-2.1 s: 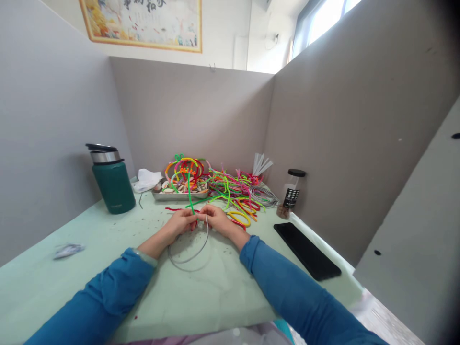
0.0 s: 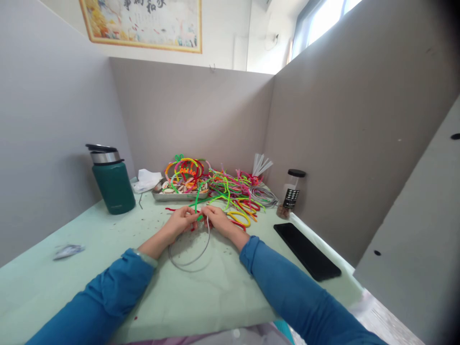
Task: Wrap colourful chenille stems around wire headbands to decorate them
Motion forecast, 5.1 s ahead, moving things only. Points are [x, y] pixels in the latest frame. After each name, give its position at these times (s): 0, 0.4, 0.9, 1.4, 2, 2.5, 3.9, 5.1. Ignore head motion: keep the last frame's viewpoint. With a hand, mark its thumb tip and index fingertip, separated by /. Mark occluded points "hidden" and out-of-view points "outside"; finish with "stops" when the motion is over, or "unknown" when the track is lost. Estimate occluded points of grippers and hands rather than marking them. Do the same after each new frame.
grey wire headband: [190, 242] [190, 244] [191, 245] [193, 240] [194, 234] [192, 229] [191, 230] [192, 233]
green chenille stem: [197, 201] [202, 203] [200, 213] [201, 213] [199, 209] [202, 205] [213, 205] [215, 204]
left hand: [203, 212]/[195, 216] [205, 218]/[198, 218] [203, 215]/[199, 217] [203, 214]/[199, 215] [198, 210]/[196, 211] [194, 206]/[193, 208] [199, 209]/[194, 218] [201, 214]/[193, 219]
right hand: [201, 208]/[202, 216] [199, 213]/[202, 215] [199, 213]/[200, 216] [199, 215]/[198, 217] [199, 215]/[198, 214] [198, 213]/[197, 217] [199, 212]/[200, 217] [197, 218]/[198, 219]

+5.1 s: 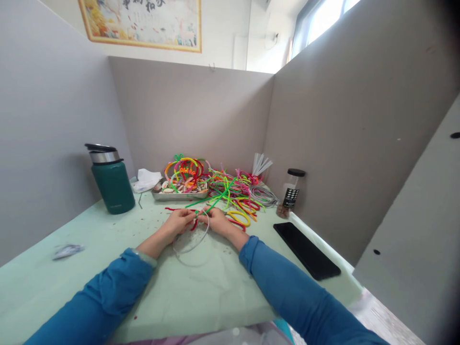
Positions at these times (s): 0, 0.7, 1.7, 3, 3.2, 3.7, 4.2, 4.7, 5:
green chenille stem: [215, 203] [217, 202] [217, 202] [217, 203] [217, 204] [217, 202] [215, 194] stops

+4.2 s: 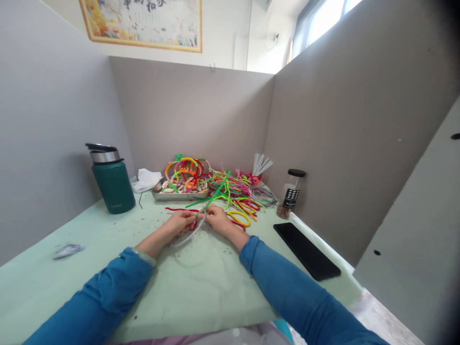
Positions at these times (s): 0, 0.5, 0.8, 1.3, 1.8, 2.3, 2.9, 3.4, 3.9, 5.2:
green chenille stem: [216, 194] [214, 193] [215, 194] [216, 195] [215, 194] [209, 191] [214, 197] [202, 191] [196, 192] [190, 196]
left hand: [201, 215]/[194, 223] [201, 217]/[198, 222] [202, 219]/[198, 224] [202, 218]/[195, 225] [200, 219]/[195, 225] [200, 220]/[194, 225] [200, 222]/[194, 228] [200, 221]/[194, 227] [203, 224]/[196, 228] [202, 219]/[195, 229]
right hand: [198, 214]/[202, 217] [198, 215]/[201, 221] [198, 213]/[203, 221] [198, 213]/[200, 215] [195, 219]/[196, 218] [196, 220]/[196, 218] [199, 224]/[195, 220] [197, 222]/[198, 219] [198, 222]/[200, 219] [203, 223]/[200, 220]

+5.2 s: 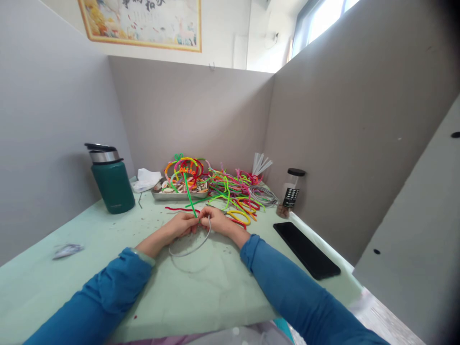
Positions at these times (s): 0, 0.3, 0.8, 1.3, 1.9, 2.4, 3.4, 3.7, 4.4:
green chenille stem: [190, 196] [193, 196] [192, 196] [194, 199] [195, 201] [197, 202] [201, 202] [203, 203] [203, 212]
left hand: [202, 219]/[195, 229] [202, 218]/[194, 228] [201, 217]/[194, 228] [202, 215]/[194, 225] [201, 216]/[193, 227] [202, 218]/[195, 228] [202, 215]/[196, 223] [201, 212]/[196, 212] [202, 217]/[202, 217]
right hand: [203, 222]/[200, 219] [202, 221]/[199, 219] [200, 220]/[199, 218] [197, 218]/[197, 215] [196, 219]/[192, 215] [199, 213]/[194, 215] [202, 207]/[194, 209] [203, 207]/[195, 210] [199, 213]/[194, 213]

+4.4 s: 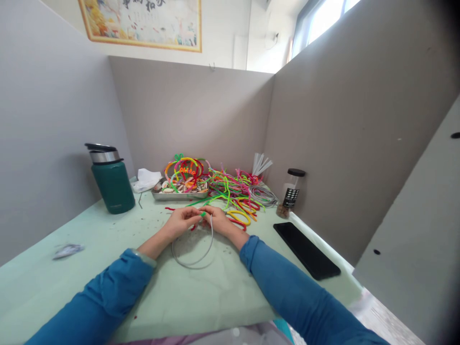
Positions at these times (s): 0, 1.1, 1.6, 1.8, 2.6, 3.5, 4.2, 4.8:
grey wire headband: [193, 241] [192, 228] [192, 227] [191, 227] [191, 230] stops
green chenille stem: [203, 213] [199, 204] [206, 204] [209, 205] [217, 205] stops
left hand: [203, 218]/[203, 217] [196, 207]/[193, 209] [193, 205]/[191, 208] [194, 205]/[193, 208] [198, 210]/[194, 217] stops
right hand: [200, 214]/[194, 213] [202, 211]/[197, 205] [198, 215]/[197, 222] [198, 214]/[197, 221] [200, 214]/[197, 217] [199, 214]/[201, 220] stops

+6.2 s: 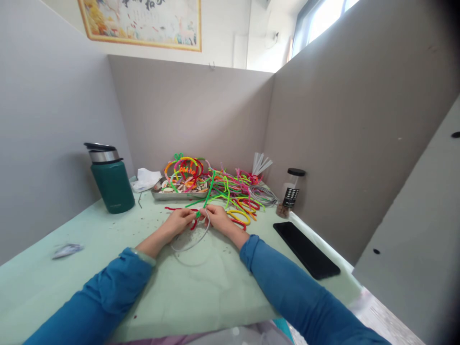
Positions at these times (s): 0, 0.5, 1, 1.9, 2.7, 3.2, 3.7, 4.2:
green chenille stem: [208, 193] [213, 197] [208, 194] [198, 191] [185, 193] [182, 197] [185, 193] [184, 194]
left hand: [199, 213]/[194, 221] [199, 213]/[194, 221] [199, 216]/[192, 225] [202, 223]/[195, 228] [197, 218]/[194, 228] stops

